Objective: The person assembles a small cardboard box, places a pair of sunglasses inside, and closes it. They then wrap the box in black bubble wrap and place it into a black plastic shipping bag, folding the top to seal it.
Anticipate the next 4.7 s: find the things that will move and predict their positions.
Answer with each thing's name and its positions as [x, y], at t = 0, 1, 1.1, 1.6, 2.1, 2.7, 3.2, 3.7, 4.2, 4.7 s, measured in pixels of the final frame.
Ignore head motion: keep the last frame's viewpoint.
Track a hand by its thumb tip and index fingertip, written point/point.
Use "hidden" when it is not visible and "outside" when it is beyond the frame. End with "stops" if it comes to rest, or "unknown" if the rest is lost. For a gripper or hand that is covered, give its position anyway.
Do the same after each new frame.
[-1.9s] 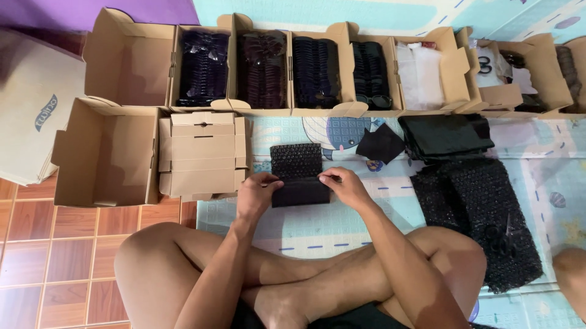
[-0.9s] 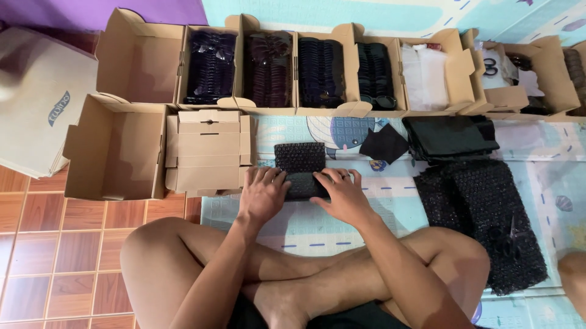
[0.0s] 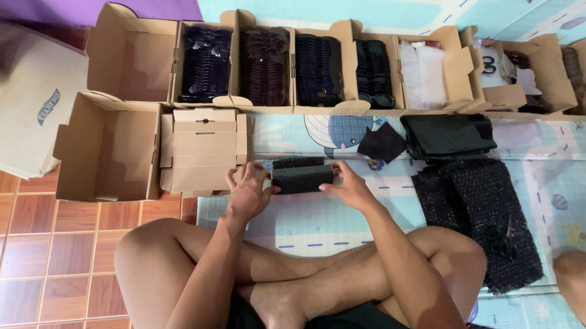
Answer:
black plastic shipping bag: [448, 134] [448, 134] [448, 134] [448, 134] [448, 134] [448, 134] [455, 134] [444, 134] [476, 119] [405, 99]
left hand: [278, 187]/[268, 180] [274, 178]/[272, 162] [276, 181]/[276, 156] [298, 196]/[300, 160] [300, 198]/[301, 161] [308, 200]/[326, 184] [315, 224]/[318, 228] [315, 224]/[319, 230] [314, 224]/[319, 230] [318, 210]/[322, 209]
right hand: [319, 187]/[328, 167] [327, 170]/[333, 168] [324, 170]/[331, 159] [318, 190]/[311, 159] [316, 191]/[311, 160] [405, 149]/[408, 136] [436, 140]/[438, 138] [456, 127]/[457, 124] [515, 74]/[515, 66] [444, 101]/[445, 95]

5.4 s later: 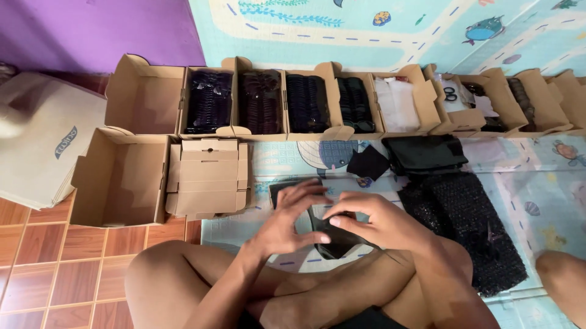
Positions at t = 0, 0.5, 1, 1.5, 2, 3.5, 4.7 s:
black plastic shipping bag: [337, 228] [285, 203] [241, 188] [220, 185] stops
left hand: [333, 242]/[332, 202] [252, 164]/[254, 175] [204, 171]/[209, 177] [263, 198]/[264, 194] [278, 211]/[291, 214] [299, 189]/[293, 187] [302, 191]/[287, 193]
right hand: [334, 215]/[328, 221] [329, 200]/[322, 190] [302, 207]/[302, 210] [301, 205]/[296, 178] [294, 214]/[302, 192] [307, 197]/[309, 172] [298, 212]/[292, 182]

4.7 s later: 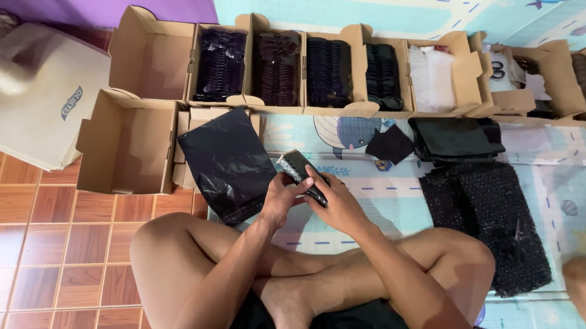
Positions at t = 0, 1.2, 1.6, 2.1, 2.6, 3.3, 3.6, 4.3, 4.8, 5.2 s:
small box in black bubble wrap: [305, 178] [331, 165] [327, 166] [317, 168] [299, 179] [304, 173] [297, 180] [296, 187] [296, 183] [304, 187]
black plastic shipping bag: [227, 165] [227, 165] [233, 157] [231, 153] [232, 154] [243, 150] [240, 151] [233, 153] [239, 158] [263, 156]
left hand: [316, 176]/[300, 176] [287, 165]/[284, 166] [253, 172]/[239, 170] [268, 183]/[257, 174] [263, 171]/[258, 169] [269, 169]/[264, 167] [276, 171]/[273, 170] [259, 160]/[258, 163] [269, 166]/[266, 170] [295, 187]/[292, 190]
right hand: [310, 198]/[305, 165] [340, 164]/[341, 159] [335, 164]/[339, 160] [322, 179]/[322, 158] [307, 197]/[295, 172] [310, 195]/[303, 171] [302, 200]/[290, 178] [302, 205]/[293, 183] [300, 203]/[291, 179] [296, 201]/[294, 183]

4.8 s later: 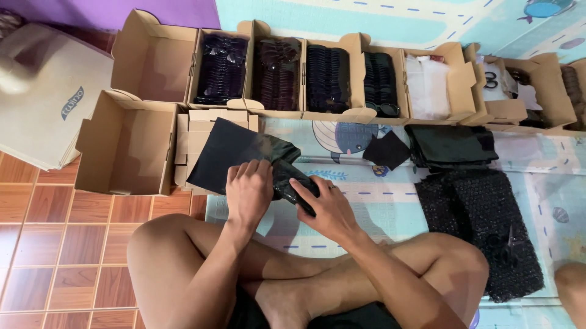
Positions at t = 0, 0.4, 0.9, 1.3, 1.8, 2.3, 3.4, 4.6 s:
small box in black bubble wrap: [295, 185] [303, 189] [317, 182] [324, 182] hidden hidden hidden hidden
black plastic shipping bag: [240, 159] [263, 157] [301, 158] [300, 145] [314, 153] [301, 167] [296, 177] [290, 166]
left hand: [269, 168]/[266, 172] [294, 189]/[291, 191] [290, 176]/[292, 171] [307, 178]/[309, 170] [308, 186]/[310, 180] [317, 173]/[297, 169] [274, 154]/[279, 164] [276, 150]/[275, 157]
right hand: [299, 205]/[291, 181] [295, 202]/[293, 185] [325, 174]/[322, 166] [332, 171]/[324, 167] [328, 179]/[331, 156] [307, 200]/[308, 187] [299, 206]/[301, 193] [296, 204]/[302, 201]

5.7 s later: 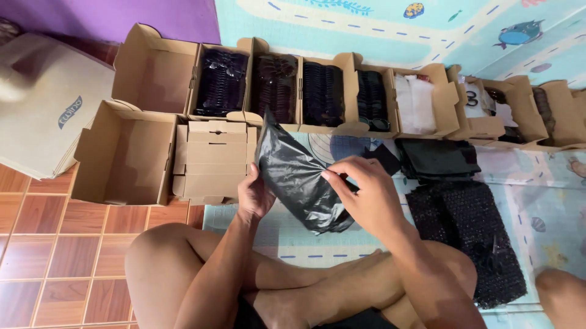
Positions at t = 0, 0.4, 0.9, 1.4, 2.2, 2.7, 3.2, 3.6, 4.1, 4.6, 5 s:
black plastic shipping bag: [300, 178] [327, 181] [325, 190] [350, 210] [345, 199] [345, 216] [304, 197] [304, 197] [308, 193] [315, 207] [311, 218]
left hand: [253, 159]/[272, 152] [288, 180]/[286, 146] [270, 166]/[278, 146] [320, 206]/[327, 186] [302, 181]/[301, 165] [340, 216]/[343, 194] [290, 194]/[293, 194] [283, 194]/[287, 195] [286, 193]/[283, 203] [274, 198]/[296, 190] [291, 200]/[307, 195]
right hand: [326, 175]/[327, 174] [346, 165]/[356, 170] [363, 185]/[365, 185] [385, 196]/[383, 194] [374, 196]/[377, 195] [359, 194]/[373, 207] [357, 220]/[353, 205] [350, 206]/[349, 207] [343, 198]/[345, 193] [358, 201]/[368, 178] [329, 220]/[320, 201]

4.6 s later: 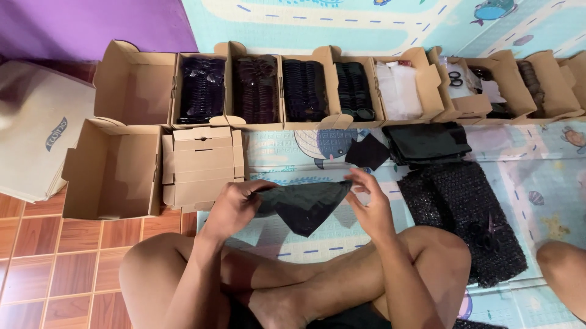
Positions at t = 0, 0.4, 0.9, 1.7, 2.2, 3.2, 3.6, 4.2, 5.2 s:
black plastic shipping bag: [300, 203] [296, 214] [324, 202] [313, 202] [299, 177] [297, 192] [301, 191] [301, 195] [310, 205]
left hand: [257, 198]/[278, 188] [274, 198]/[290, 192] [273, 197]/[279, 195] [281, 188]/[285, 190] [274, 177]/[279, 173] [288, 206]/[290, 205] [270, 223]/[295, 201] [275, 232]/[297, 203] [263, 199]/[258, 201]
right hand: [344, 192]/[351, 169] [315, 214]/[301, 196] [363, 189]/[348, 180] [367, 188]/[361, 184] [336, 177]/[332, 172] [327, 184]/[322, 182] [325, 183]/[320, 181] [323, 188]/[319, 188] [347, 182]/[352, 185]

